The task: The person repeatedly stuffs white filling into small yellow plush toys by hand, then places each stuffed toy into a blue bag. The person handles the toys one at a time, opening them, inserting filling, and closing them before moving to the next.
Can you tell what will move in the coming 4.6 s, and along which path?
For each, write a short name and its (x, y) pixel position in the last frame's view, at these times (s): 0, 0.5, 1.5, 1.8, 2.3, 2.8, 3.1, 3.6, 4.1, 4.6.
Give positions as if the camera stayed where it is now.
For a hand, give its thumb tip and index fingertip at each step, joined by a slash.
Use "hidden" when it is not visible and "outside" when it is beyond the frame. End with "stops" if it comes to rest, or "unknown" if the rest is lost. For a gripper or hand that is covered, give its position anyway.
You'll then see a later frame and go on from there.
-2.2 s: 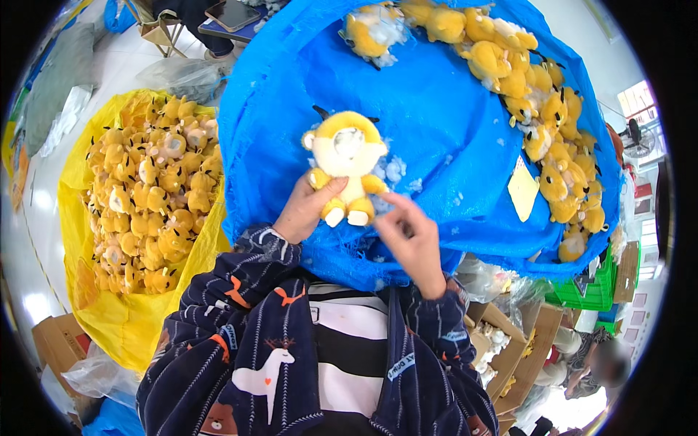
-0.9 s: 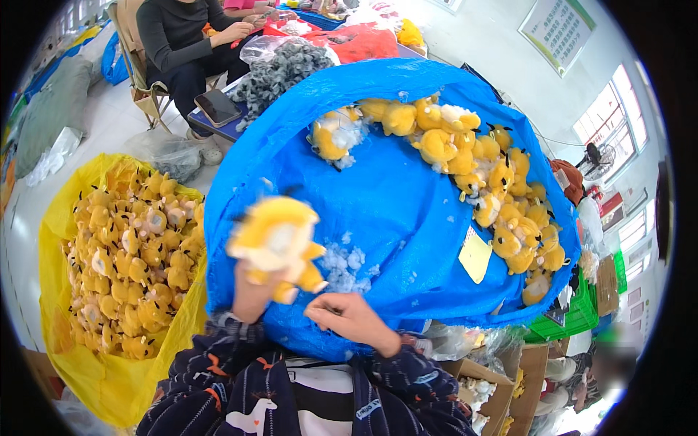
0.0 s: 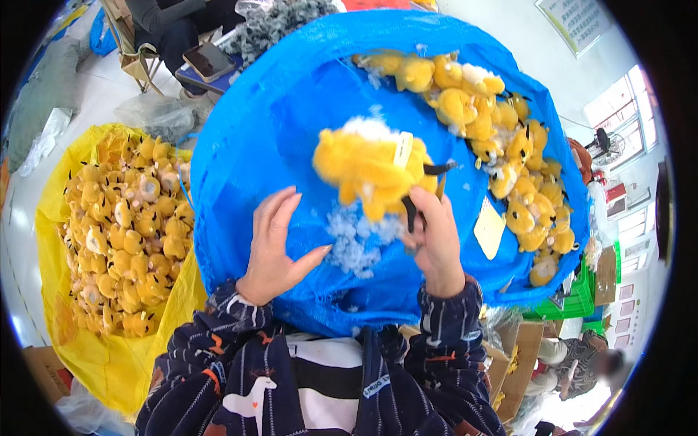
yellow plush toy: (373, 166) (324, 237) (330, 245) (318, 248) (326, 249) (324, 246) (330, 249) (340, 252) (331, 248) (325, 232)
small dark thread snips: (410, 213) hidden hidden hidden hidden hidden hidden (328, 275) (385, 249) (378, 264)
left hand: (321, 246)/(301, 199) (319, 257)/(324, 225) (318, 282)/(329, 250) (325, 279)/(317, 264) (324, 298)/(335, 272) (329, 272)/(320, 262) (321, 259)/(315, 226) (330, 275)/(333, 241) (332, 269)/(337, 233) (328, 247)/(333, 220)
right hand: (414, 187)/(398, 187) (344, 251)/(349, 229) (343, 242)/(351, 224) (331, 255)/(338, 239) (339, 243)/(350, 225) (334, 247)/(342, 228) (351, 235)/(348, 220) (317, 279)/(330, 268) (375, 235)/(377, 220) (361, 254)/(363, 244)

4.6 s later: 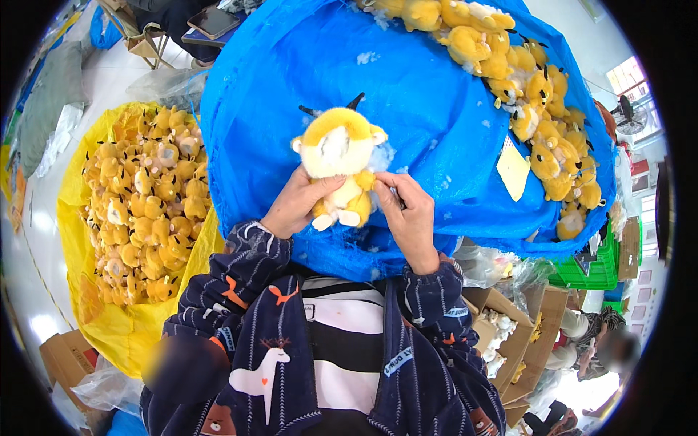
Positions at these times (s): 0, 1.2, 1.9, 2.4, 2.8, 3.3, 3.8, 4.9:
yellow plush toy: (339, 163) (317, 157) (314, 152) (321, 164) (351, 157) (314, 175) (339, 225) hidden
small dark thread snips: (397, 197) hidden (358, 210) (375, 216) (393, 217) (391, 233) (395, 177) hidden
left hand: (343, 179)/(349, 155) (329, 169)/(325, 144) (325, 162)/(320, 138) (313, 163)/(313, 136) (316, 178)/(305, 154) (287, 152)/(306, 139) (342, 235)/(352, 203) (216, 157)/(258, 153)
right hand: (378, 187)/(380, 176) (355, 199)/(363, 206) (336, 205)/(348, 204) (349, 210)/(354, 205) (368, 203)/(374, 200) (363, 218)/(368, 208) (367, 184)/(362, 185) (477, 24)/(489, 23)

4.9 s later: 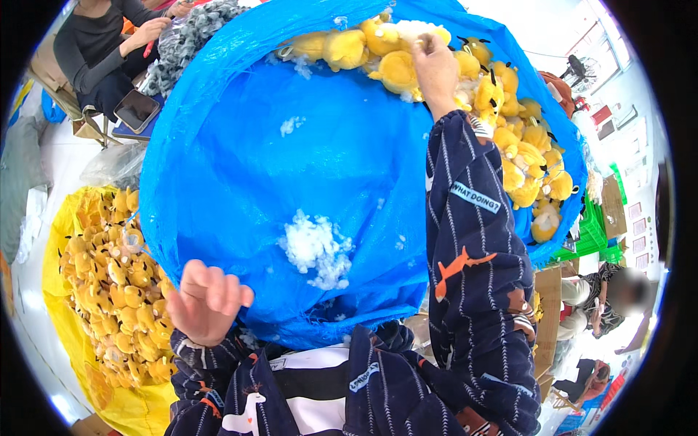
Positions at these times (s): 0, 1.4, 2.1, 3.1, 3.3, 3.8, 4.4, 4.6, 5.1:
yellow plush toy: (408, 36) (285, 288) (306, 282) (266, 258) (270, 258) (259, 259) (274, 243) (272, 260) (266, 282)
small dark thread snips: hidden hidden hidden (312, 320) (328, 294) (301, 315) (353, 274) (332, 297) hidden
left hand: (166, 295)/(201, 281) (283, 278)/(280, 252) (297, 307)/(280, 247) (279, 268)/(283, 246) (285, 268)/(285, 244) (276, 267)/(274, 245) (275, 273)/(278, 246) (252, 274)/(259, 247) (258, 284)/(260, 257)
right hand: (410, 44)/(423, 37) (300, 291)/(304, 263) (318, 267)/(316, 251) (303, 306)/(300, 296) (307, 287)/(314, 281) (292, 304)/(293, 296) (321, 271)/(334, 257) (309, 287)/(318, 284) (293, 312)/(301, 274)

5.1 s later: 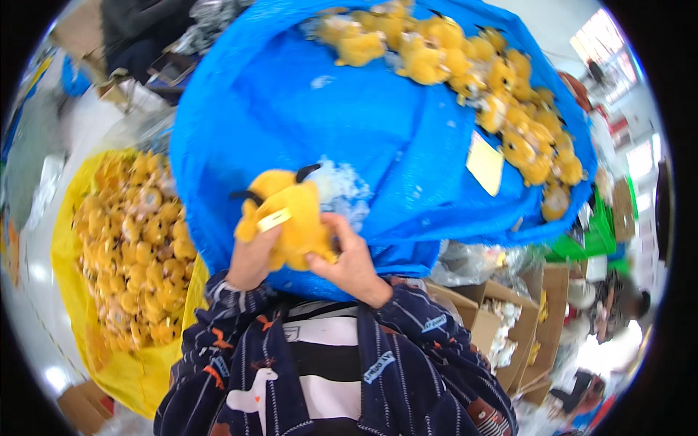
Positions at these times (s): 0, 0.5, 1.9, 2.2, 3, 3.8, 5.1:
yellow plush toy: (286, 219) (38, 209) hidden hidden hidden hidden hidden
yellow plush toy: (423, 61) (423, 61) (315, 225) (318, 227) (311, 220) (313, 221) (316, 232)
small dark thread snips: hidden hidden hidden hidden hidden (371, 211) (317, 238)
left hand: (278, 222)/(282, 199) (126, 208)/(129, 169) (316, 234)/(305, 205) (315, 232)/(307, 210) (303, 212)/(297, 188) (315, 225)/(307, 204) (326, 253)/(312, 205)
right hand: (309, 255)/(320, 218) (426, 127)/(431, 116) (334, 229)/(334, 201) (323, 233)/(335, 209) (321, 220)/(333, 205) (343, 213)/(350, 194) (305, 263)/(305, 240)

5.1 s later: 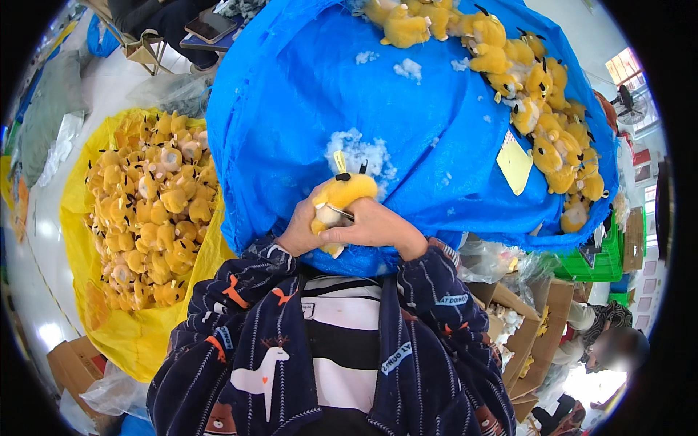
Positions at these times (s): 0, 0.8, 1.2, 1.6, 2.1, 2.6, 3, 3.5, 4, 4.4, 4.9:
yellow plush toy: (341, 206) (325, 170) (333, 172) (335, 174) (315, 164) (318, 171) (333, 165) (322, 162) (321, 168) (317, 183) (316, 191)
small dark thread snips: (341, 213) (359, 237) (360, 236) (373, 191) (368, 210) (376, 214) (377, 263) (341, 222) (350, 223) (383, 203) (427, 176)
left hand: (348, 229)/(339, 178) (328, 181)/(316, 152) (340, 189)/(324, 159) (336, 188)/(324, 155) (317, 179)/(328, 160) (334, 197)/(346, 180) (328, 209)/(328, 228) (309, 173)/(313, 156) (309, 177)/(308, 155) (298, 179)/(314, 160) (309, 176)/(324, 166)
right hand: (327, 236)/(328, 213) (352, 229)/(359, 216) (344, 236)/(350, 204) (360, 186)/(366, 170) (340, 209)/(348, 194) (352, 208)/(353, 208) (382, 199)/(373, 206) (336, 220)/(337, 213) (351, 209)/(352, 190) (352, 212)/(359, 193) (356, 211)/(360, 210)

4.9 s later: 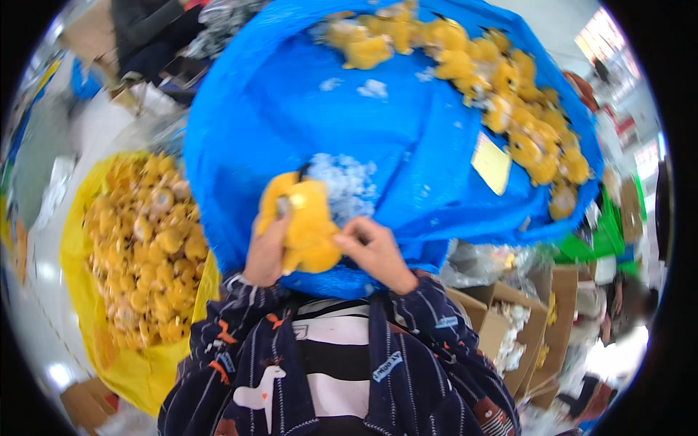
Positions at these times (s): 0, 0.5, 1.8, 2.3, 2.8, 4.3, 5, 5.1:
yellow plush toy: (299, 222) (286, 230) hidden hidden hidden hidden hidden hidden
yellow plush toy: (543, 141) (543, 141) (544, 116) (334, 225) (325, 227) (318, 238) (306, 237) (305, 236)
small dark thread snips: (400, 197) (441, 163) (575, 125) (403, 249) (337, 260) (332, 259) (374, 223) (367, 233)
left hand: (290, 209)/(305, 197) (279, 221)/(288, 196) outside (337, 276)/(327, 203) (334, 252)/(321, 206) (329, 262)/(322, 222) (294, 228)/(306, 210) (284, 220)/(298, 207)
right hand: (339, 237)/(344, 235) (395, 162)/(395, 152) (563, 114)/(563, 114) (392, 218)/(373, 198) (339, 260)/(334, 227) (321, 269)/(326, 240) (348, 225)/(345, 216) (344, 230)/(344, 221)

